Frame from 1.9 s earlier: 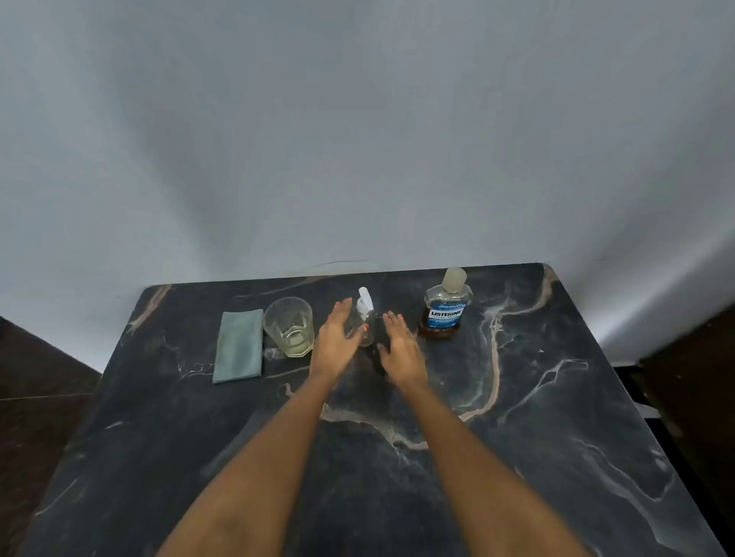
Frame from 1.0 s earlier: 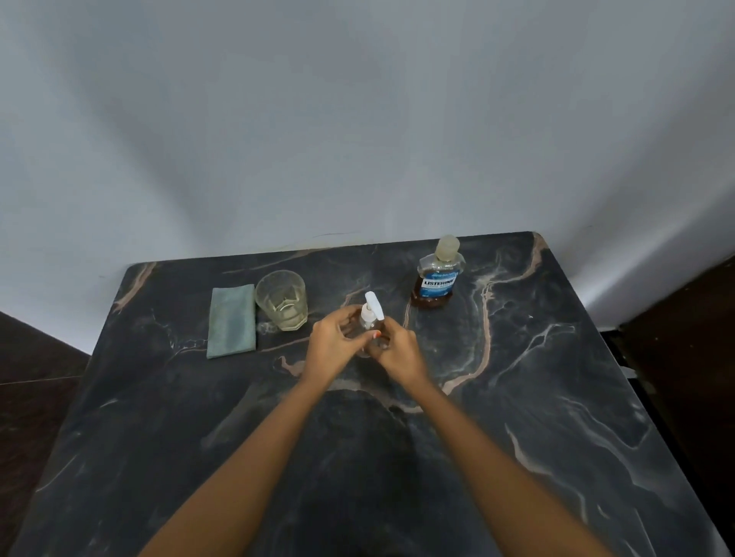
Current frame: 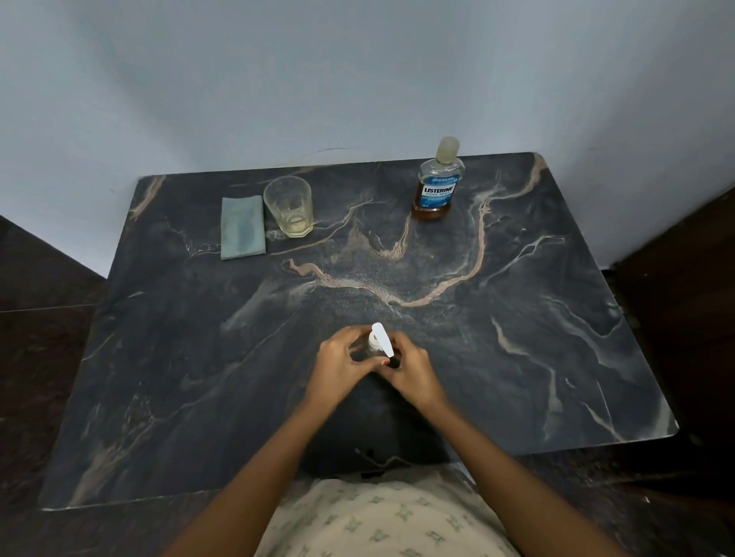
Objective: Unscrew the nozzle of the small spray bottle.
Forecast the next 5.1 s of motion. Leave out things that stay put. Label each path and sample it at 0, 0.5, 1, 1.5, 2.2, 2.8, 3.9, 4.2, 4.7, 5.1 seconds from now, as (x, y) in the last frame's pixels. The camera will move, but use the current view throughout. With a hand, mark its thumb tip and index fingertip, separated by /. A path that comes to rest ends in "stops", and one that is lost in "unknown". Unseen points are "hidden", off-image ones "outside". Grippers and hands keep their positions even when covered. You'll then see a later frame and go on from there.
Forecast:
white pump nozzle with tube: (379, 341) (379, 342) (378, 340) (380, 336) (375, 337) (377, 341) (415, 308) (484, 325) (482, 391) (481, 390)
left hand: (385, 362)/(377, 331) (384, 362)/(377, 331) (381, 361)/(377, 330) (386, 362)/(378, 331) (380, 358)/(379, 336) (376, 361)/(377, 331) (385, 362)/(380, 329) (384, 363)/(379, 330) (384, 364)/(380, 328) (372, 377)/(363, 326)
right hand: (372, 364)/(377, 344) (387, 351)/(379, 325) (366, 350)/(376, 336) (381, 352)/(379, 317) (367, 352)/(377, 320) (363, 355)/(375, 325) (408, 317)/(418, 293) (478, 323)/(498, 305) (485, 386)/(506, 376) (489, 379)/(521, 378)

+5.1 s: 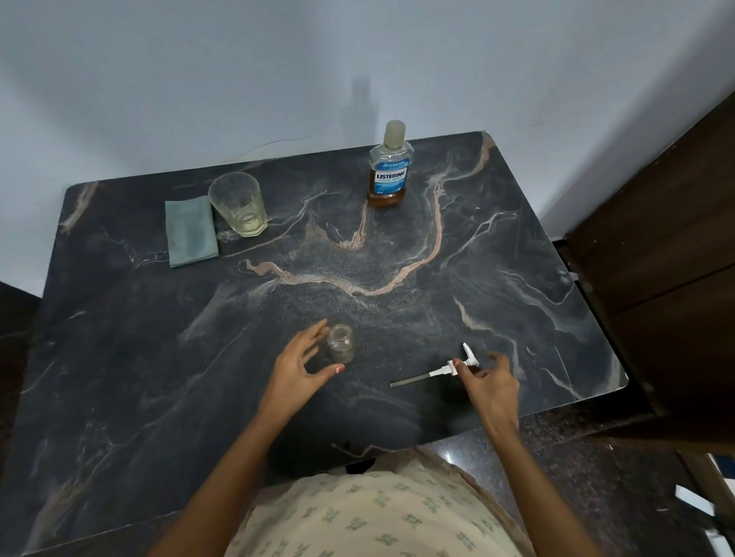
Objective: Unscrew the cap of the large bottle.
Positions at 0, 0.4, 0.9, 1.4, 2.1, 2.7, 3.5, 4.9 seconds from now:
large Listerine bottle: (389, 173) (389, 173) (389, 173) (391, 171) (411, 244) (426, 308) (422, 317) (419, 317)
translucent bottle cap: (394, 133) (394, 133) (394, 133) (396, 134) (420, 211) (436, 288) stops
left hand: (340, 369)/(326, 320) (318, 331)/(303, 289) (356, 225)/(343, 195) (385, 177)/(377, 152) (403, 253)/(398, 228) (421, 321)/(412, 295) (427, 325)/(422, 292) (427, 323)/(418, 292)
right hand: (455, 357)/(486, 352) (421, 303)/(430, 290) (393, 207)/(408, 188) (394, 182)/(408, 154) (412, 256)/(421, 222) (424, 320)/(435, 288) (416, 301)/(426, 278) (417, 295)/(415, 264)

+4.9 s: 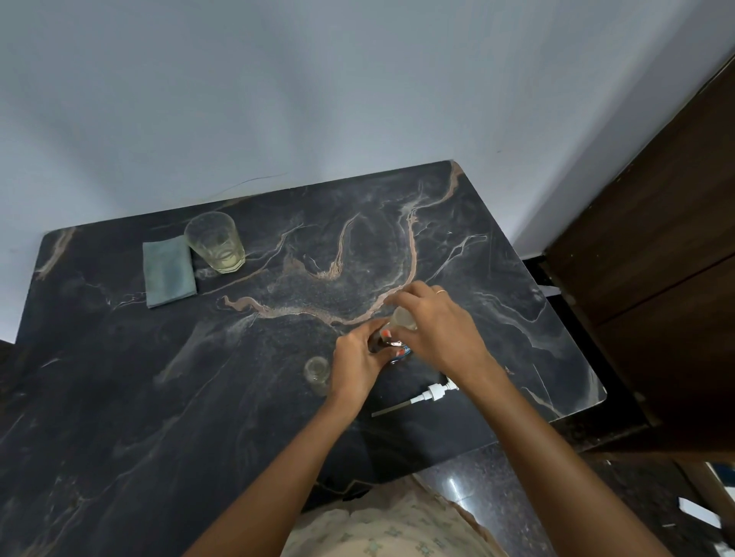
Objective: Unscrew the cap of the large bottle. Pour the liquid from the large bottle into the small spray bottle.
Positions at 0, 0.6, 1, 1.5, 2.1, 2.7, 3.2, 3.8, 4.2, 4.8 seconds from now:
small clear bottle: (318, 374) (318, 374) (318, 374) (318, 374) (317, 374) (317, 374) (326, 352) (336, 312) (331, 303) (336, 305)
large Listerine bottle: (393, 345) (398, 338) (398, 337) (398, 336) (400, 335) (396, 340) (398, 322) (409, 275) (412, 256) (416, 248)
translucent bottle cap: (402, 319) (452, 298) (455, 335) stops
left hand: (401, 350)/(392, 319) (401, 353)/(390, 317) (400, 352)/(385, 315) (401, 353)/(387, 316) (391, 354)/(370, 294) (330, 396)/(321, 352) (341, 361)/(328, 328) (355, 330)/(339, 286) (356, 320)/(338, 275) (362, 322)/(343, 277)
right hand: (388, 323)/(385, 293) (446, 298)/(432, 280) (449, 341)/(458, 330) (439, 345)/(453, 322) (392, 357)/(398, 321) (390, 361)/(399, 325) (387, 344)/(399, 303) (401, 283)/(400, 253) (406, 256)/(396, 237) (408, 253)/(394, 234)

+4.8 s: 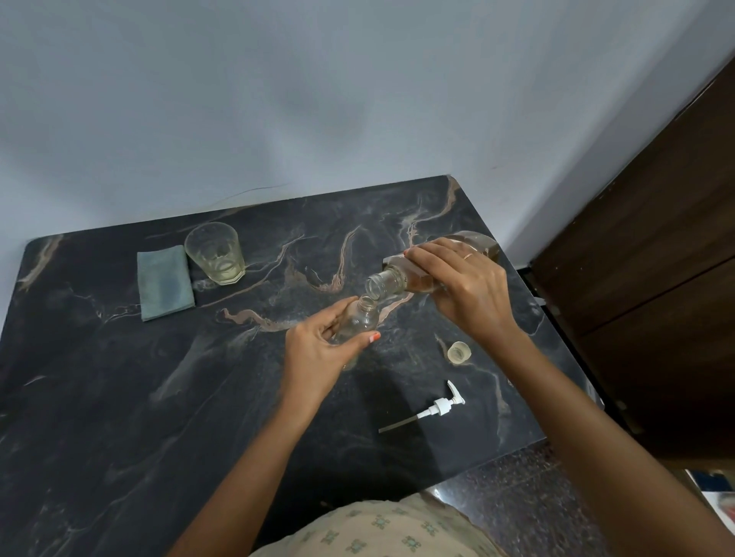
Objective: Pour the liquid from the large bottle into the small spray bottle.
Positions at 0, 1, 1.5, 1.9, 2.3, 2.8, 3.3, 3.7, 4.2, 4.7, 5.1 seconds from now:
large Listerine bottle: (434, 265) (438, 262) (441, 259) (442, 258) stops
left hand: (379, 339)/(360, 294) (376, 341)/(358, 299) (373, 343)/(356, 303) (372, 344)/(355, 304) (371, 346)/(355, 305) (372, 347)/(357, 307) (372, 346)/(356, 303) (373, 346)/(359, 308) stops
right hand: (424, 270)/(411, 251) (428, 265)/(413, 251) (431, 264)/(414, 249) (432, 260)/(415, 247) (432, 262)/(415, 248) (436, 256)/(416, 246) stops

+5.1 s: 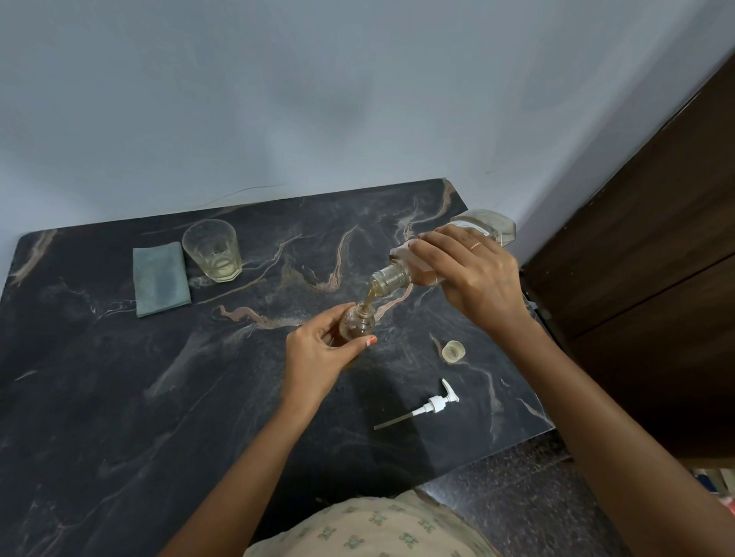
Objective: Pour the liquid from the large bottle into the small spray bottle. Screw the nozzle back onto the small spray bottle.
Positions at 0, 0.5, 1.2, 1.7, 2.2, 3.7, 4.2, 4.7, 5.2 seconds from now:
small clear bottle: (355, 324) (357, 323) (361, 323) (352, 337) (333, 365) (341, 369) stops
white pump nozzle with tube: (431, 407) (431, 407) (431, 407) (431, 407) (431, 407) (434, 381) (373, 332) (349, 350) (344, 354)
large Listerine bottle: (443, 251) (444, 253) (435, 272) (420, 307) (417, 338) stops
left hand: (373, 342)/(361, 304) (376, 340)/(364, 303) (381, 340)/(368, 301) (369, 355)/(359, 321) (346, 384)/(341, 350) (353, 387)/(347, 354) stops
right hand: (438, 253)/(415, 244) (441, 249)/(416, 243) (426, 278)/(410, 261) (409, 325)/(418, 289) (413, 354)/(419, 316) (431, 371)/(453, 357) (365, 335)/(380, 307) (342, 360)/(353, 337) (342, 366)/(341, 338)

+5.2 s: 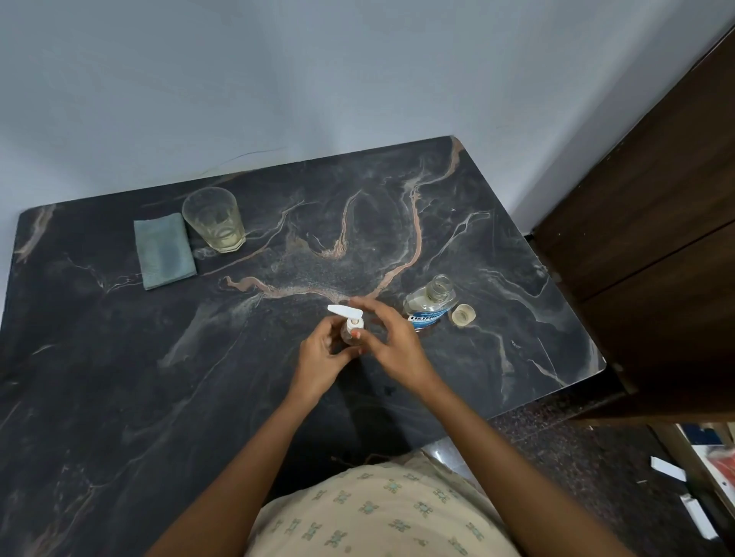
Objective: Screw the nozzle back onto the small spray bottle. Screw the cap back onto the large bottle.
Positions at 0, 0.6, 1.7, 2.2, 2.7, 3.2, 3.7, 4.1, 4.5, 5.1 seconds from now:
white pump nozzle with tube: (353, 319) (358, 321) (354, 320) (358, 320) (359, 324) (359, 325) (366, 332) stops
translucent bottle cap: (463, 315) (463, 315) (463, 315) (463, 315) (463, 315) (463, 315) (463, 315) (463, 315) (465, 316) (477, 290)
left hand: (363, 349)/(354, 320) (362, 350)/(352, 320) (360, 351)/(352, 321) (360, 350)/(352, 320) (361, 351)/(353, 322) (361, 351)/(354, 319) (358, 349)/(342, 300) (412, 309)/(405, 255) (423, 317)/(421, 275) (424, 314)/(421, 281)
right hand: (351, 332)/(349, 304) (349, 338)/(345, 307) (353, 335)/(345, 314) (351, 337)/(348, 314) (346, 335)/(344, 320) (348, 336)/(349, 315) (392, 347)/(388, 326) (446, 335)/(448, 315) (451, 327)/(469, 298) (463, 301)/(464, 274)

